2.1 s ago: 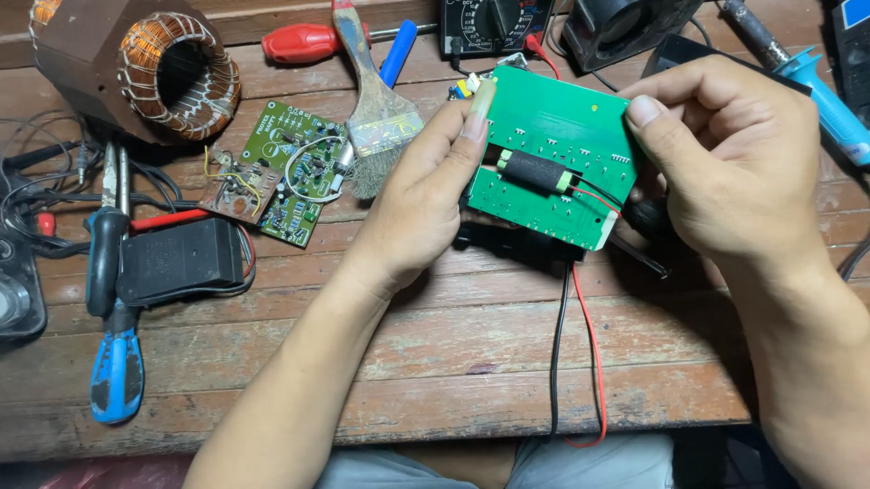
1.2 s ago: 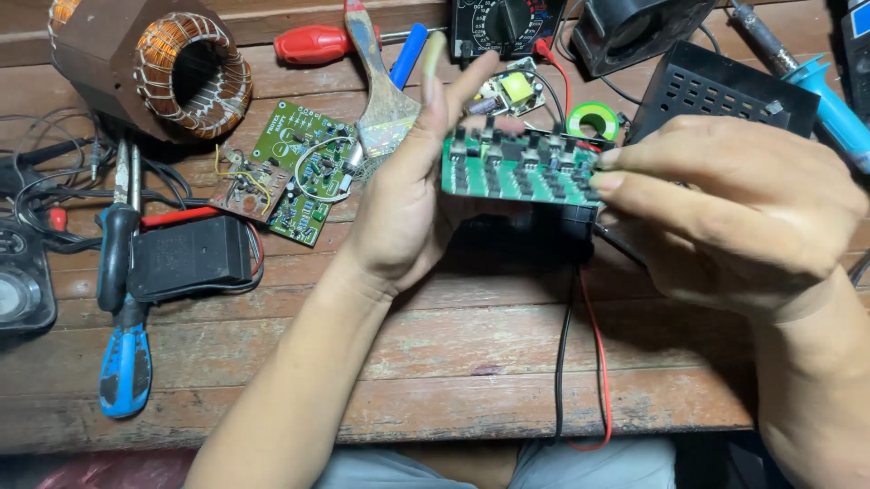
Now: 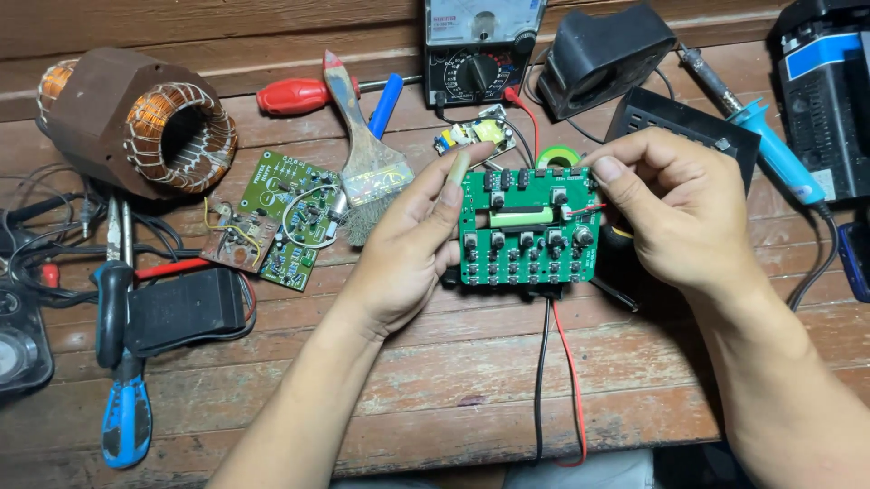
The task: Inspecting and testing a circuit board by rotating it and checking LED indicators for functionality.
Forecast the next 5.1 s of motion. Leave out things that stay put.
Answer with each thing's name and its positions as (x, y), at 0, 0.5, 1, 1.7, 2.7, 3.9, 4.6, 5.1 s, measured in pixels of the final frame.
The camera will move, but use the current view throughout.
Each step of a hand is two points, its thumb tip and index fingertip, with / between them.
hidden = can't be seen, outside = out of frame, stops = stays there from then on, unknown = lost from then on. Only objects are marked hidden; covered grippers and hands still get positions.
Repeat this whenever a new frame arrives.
green circuit board with knobs and battery: (529, 225) (529, 221) (531, 230) (533, 227) (531, 228) (544, 186) (547, 205) (544, 206)
left hand: (463, 184)/(492, 148) (462, 182)/(480, 154) (465, 188)/(485, 160) (467, 189)/(491, 166) (469, 190)/(491, 167) (473, 145)/(495, 122) (476, 155)/(502, 132) (471, 152)/(498, 142)
right hand: (598, 163)/(586, 164) (594, 159)/(581, 163) (598, 162)/(586, 152) (601, 163)/(589, 157) (601, 163)/(586, 163) (618, 127)/(604, 105) (615, 156)/(615, 133) (631, 149)/(610, 133)

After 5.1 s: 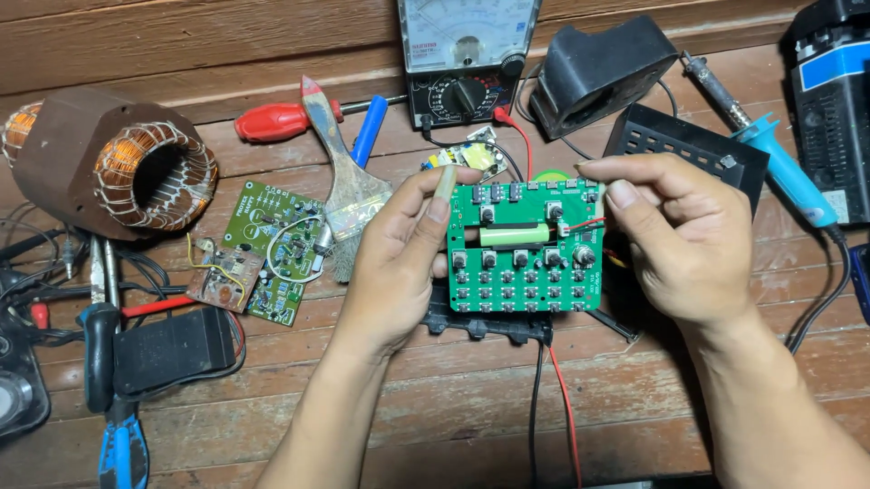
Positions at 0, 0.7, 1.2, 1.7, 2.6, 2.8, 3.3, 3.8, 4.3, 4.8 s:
left hand: (447, 196)/(477, 180) (457, 205)/(484, 189) (457, 211)/(485, 191) (469, 217)/(493, 200) (462, 213)/(489, 197) (462, 212)/(489, 196) (465, 211)/(489, 197) (465, 213)/(489, 197) (464, 210)/(489, 191) (464, 207)/(491, 190)
right hand: (614, 186)/(593, 167) (612, 193)/(596, 173) (614, 189)/(590, 177) (619, 188)/(597, 184) (614, 192)/(592, 182) (615, 192)/(594, 181) (611, 189)/(590, 181) (611, 189)/(590, 179) stops

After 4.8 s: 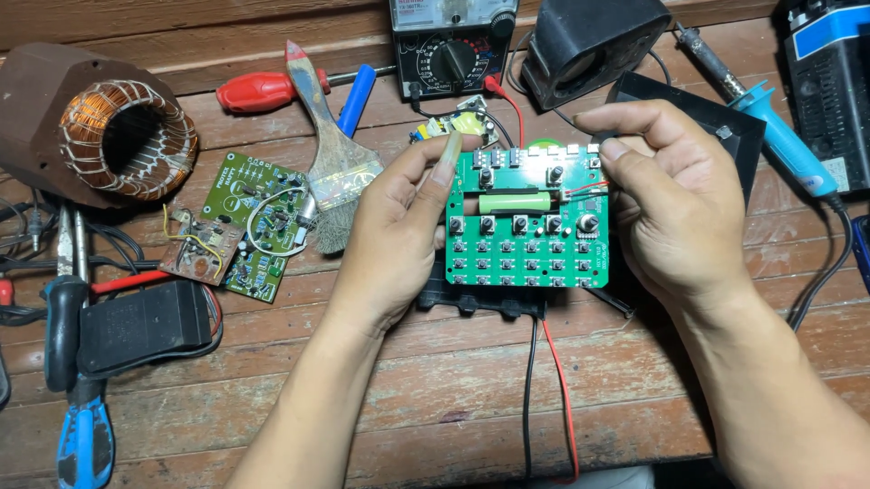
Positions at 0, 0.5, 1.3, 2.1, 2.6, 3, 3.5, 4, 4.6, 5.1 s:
green circuit board with knobs and battery: (526, 215) (518, 152) (493, 159) (478, 172) (479, 171) (483, 176) (484, 175) (479, 181) (479, 183) (509, 166)
left hand: (451, 156)/(481, 145) (431, 152)/(426, 110) (448, 160)/(427, 113) (350, 130)/(436, 89) (419, 140)/(454, 108) (430, 147)/(472, 109) (432, 148)/(471, 110) (410, 141)/(444, 130) (421, 146)/(450, 128) (481, 175)/(497, 146)
right hand: (604, 147)/(584, 124) (610, 140)/(596, 111) (590, 163)/(581, 129) (564, 190)/(560, 191) (568, 183)/(588, 146) (533, 186)/(541, 167) (532, 187)/(548, 157) (571, 171)/(566, 163) (564, 169)/(564, 166) (593, 133)/(597, 140)

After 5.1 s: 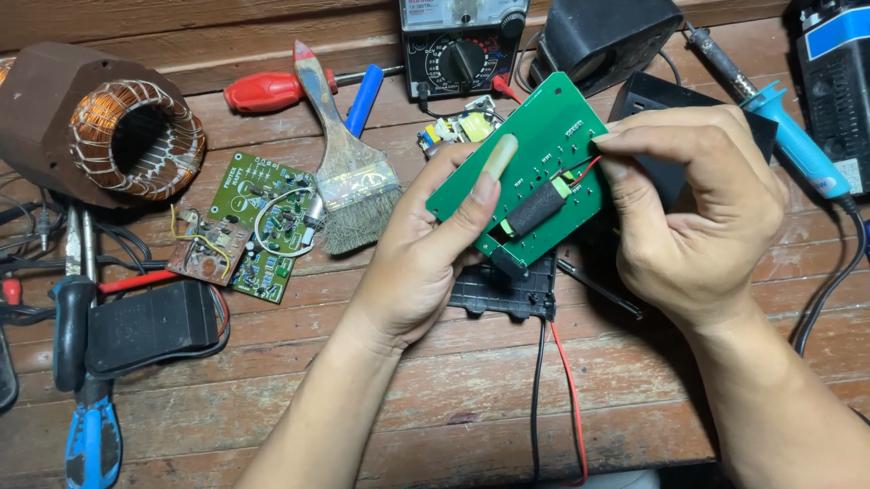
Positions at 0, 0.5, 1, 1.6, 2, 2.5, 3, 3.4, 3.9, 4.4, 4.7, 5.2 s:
green circuit board with knobs and battery: (522, 173) (522, 166) (519, 166) (529, 158) (527, 158) (515, 153) (522, 164) (526, 164) (526, 164) (590, 99) (581, 104) (533, 159)
left hand: (494, 181)/(509, 151) (504, 192)/(502, 172) (491, 184)/(494, 166) (490, 188)/(501, 157) (486, 190)/(499, 160) (443, 166)/(467, 129) (426, 154)/(494, 124) (432, 162)/(495, 127) (430, 162)/(501, 137) (442, 156)/(483, 156) (479, 179)/(454, 155) (469, 172)/(489, 142)
right hand: (608, 140)/(612, 146) (605, 148)/(605, 119) (529, 212)/(560, 158) (524, 211)/(558, 144) (531, 211)/(559, 146) (546, 244)/(571, 144) (583, 209)/(565, 175) (574, 195)/(574, 171) (572, 201)/(579, 162) (684, 114)/(669, 136) (683, 102)/(635, 91) (622, 157)/(620, 118)

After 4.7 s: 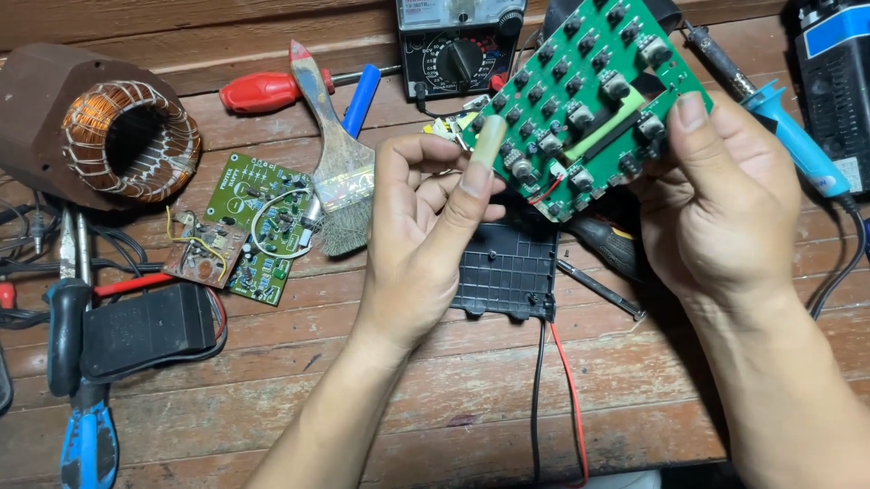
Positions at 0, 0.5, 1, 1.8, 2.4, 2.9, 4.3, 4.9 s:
green circuit board with knobs and battery: (582, 102) (534, 157) (536, 166) (534, 162) (506, 108) (530, 152) (502, 220) (499, 223)
left hand: (479, 178)/(454, 154) (469, 171)/(489, 141) (472, 171)/(493, 186) (467, 166)/(492, 142) (482, 177)/(483, 124) (444, 156)/(456, 161) (411, 133)/(485, 158) (417, 136)/(475, 169)
right hand: (685, 99)/(636, 89) (623, 155)/(620, 116) (611, 156)/(606, 118) (629, 140)/(610, 102) (575, 190)/(591, 117) (615, 151)/(607, 104) (575, 178)/(563, 162) (571, 182)/(559, 166)

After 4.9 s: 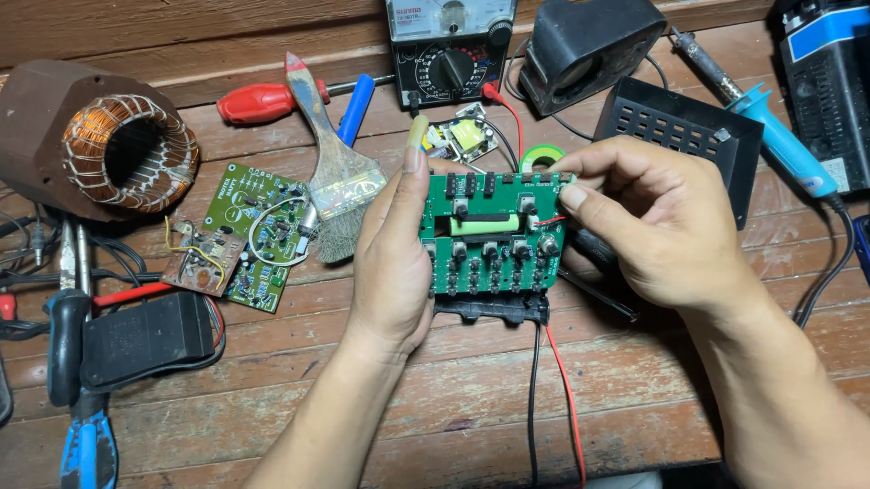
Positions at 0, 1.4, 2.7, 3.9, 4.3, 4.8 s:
left hand: (412, 150)/(470, 181) (405, 152)/(464, 178) (416, 151)/(488, 155) (424, 155)/(485, 146) (432, 162)/(484, 141) (435, 163)/(491, 139)
right hand: (565, 191)/(553, 176) (578, 183)/(553, 167) (583, 169)/(559, 154) (577, 175)/(554, 159) stops

